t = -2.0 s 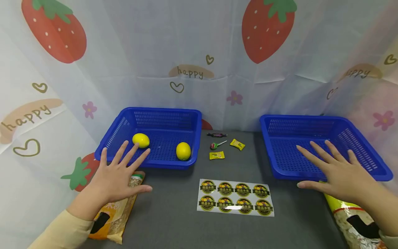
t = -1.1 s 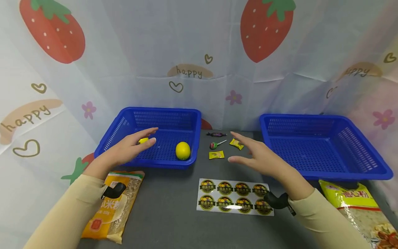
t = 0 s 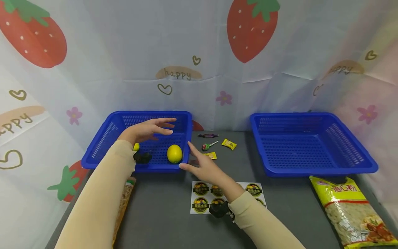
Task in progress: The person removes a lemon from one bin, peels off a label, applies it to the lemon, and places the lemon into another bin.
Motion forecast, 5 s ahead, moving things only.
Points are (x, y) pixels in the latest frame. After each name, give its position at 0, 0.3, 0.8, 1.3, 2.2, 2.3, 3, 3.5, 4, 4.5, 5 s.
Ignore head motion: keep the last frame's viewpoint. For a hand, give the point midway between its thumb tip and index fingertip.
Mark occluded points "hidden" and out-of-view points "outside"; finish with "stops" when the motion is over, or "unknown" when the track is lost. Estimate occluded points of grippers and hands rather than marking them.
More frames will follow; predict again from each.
yellow lemon: (175, 154) (175, 154) (175, 154) (174, 145) (171, 140) (170, 141) (196, 154) (215, 159) (221, 162) stops
left hand: (174, 127) (176, 136) (178, 144) (177, 141) (170, 134) (170, 135) (192, 148) (207, 155) (213, 157) stops
right hand: (183, 150) (183, 151) (183, 151) (183, 151) (184, 151) (185, 151) (199, 151) (216, 155) (221, 157) stops

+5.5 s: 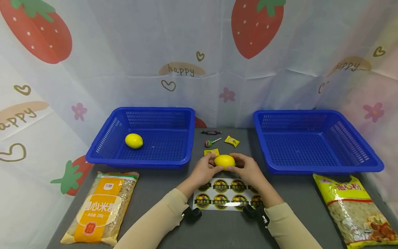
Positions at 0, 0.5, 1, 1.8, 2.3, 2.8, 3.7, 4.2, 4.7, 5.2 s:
white sheet of round stickers: (230, 194) (230, 194) (230, 194) (229, 200) (236, 198) (240, 199) (236, 198) (236, 199) stops
left hand: (216, 158) (216, 159) (204, 171) (199, 180) (205, 178) (204, 180) (202, 175) stops
right hand: (224, 157) (224, 156) (231, 165) (221, 184) (223, 179) (224, 180) (223, 181) (222, 181) (224, 179) (225, 161)

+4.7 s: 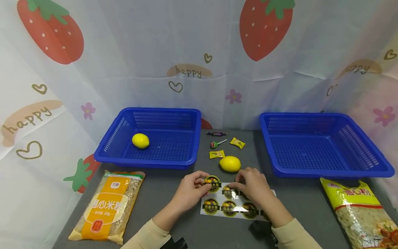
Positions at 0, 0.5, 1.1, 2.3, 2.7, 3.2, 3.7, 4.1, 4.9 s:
yellow lemon: (230, 164) (230, 164) (230, 165) (224, 178) stops
round black and gold sticker: (212, 184) (213, 184) (212, 182) (215, 180) (215, 180) (216, 179) (216, 178) (219, 179) (224, 178)
right hand: (229, 180) (231, 163) (224, 160) (219, 167) stops

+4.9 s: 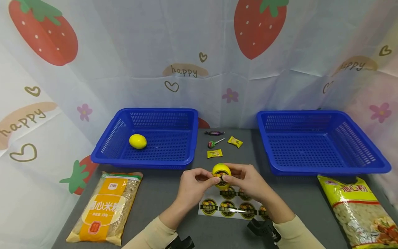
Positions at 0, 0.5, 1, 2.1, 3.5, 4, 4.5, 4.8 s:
round black and gold sticker: (221, 178) (224, 178) (225, 180) (223, 175) (221, 175) (217, 175) (221, 174) (225, 169)
right hand: (218, 167) (220, 167) (221, 169) (218, 164) (222, 163) (219, 164) (222, 163) (226, 160)

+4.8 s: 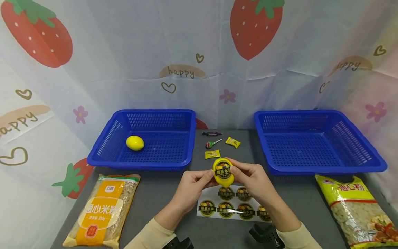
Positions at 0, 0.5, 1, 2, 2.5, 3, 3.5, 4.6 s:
yellow lemon: (223, 172) (221, 175) (219, 176) (224, 180) (232, 178) (256, 171) (274, 153) (328, 145)
round black and gold sticker: (223, 170) (223, 173) (224, 173) (230, 176) (237, 175) (261, 165) (281, 146) (319, 138)
left hand: (213, 169) (217, 168) (217, 169) (222, 172) (230, 170) (251, 162) (268, 148) (248, 162)
right hand: (224, 161) (226, 162) (259, 147) (341, 140) (356, 153) (355, 155) (354, 153) (351, 153)

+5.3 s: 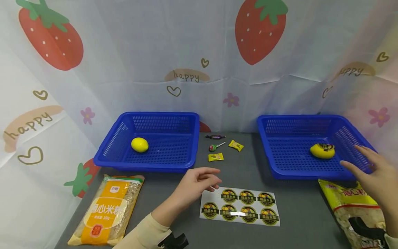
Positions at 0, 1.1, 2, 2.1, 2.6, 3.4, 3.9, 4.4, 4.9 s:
yellow lemon: (140, 145) (140, 145) (140, 145) (140, 145) (141, 145) (142, 139) (151, 131) (159, 134) (179, 147)
left hand: (216, 171) (181, 150) (148, 121) (148, 122) (144, 135) (148, 136) (155, 127) (163, 130) (181, 140)
right hand: (338, 150) (235, 147) (189, 148) (188, 149) (189, 150) (189, 150) (189, 151) (190, 150) (192, 149)

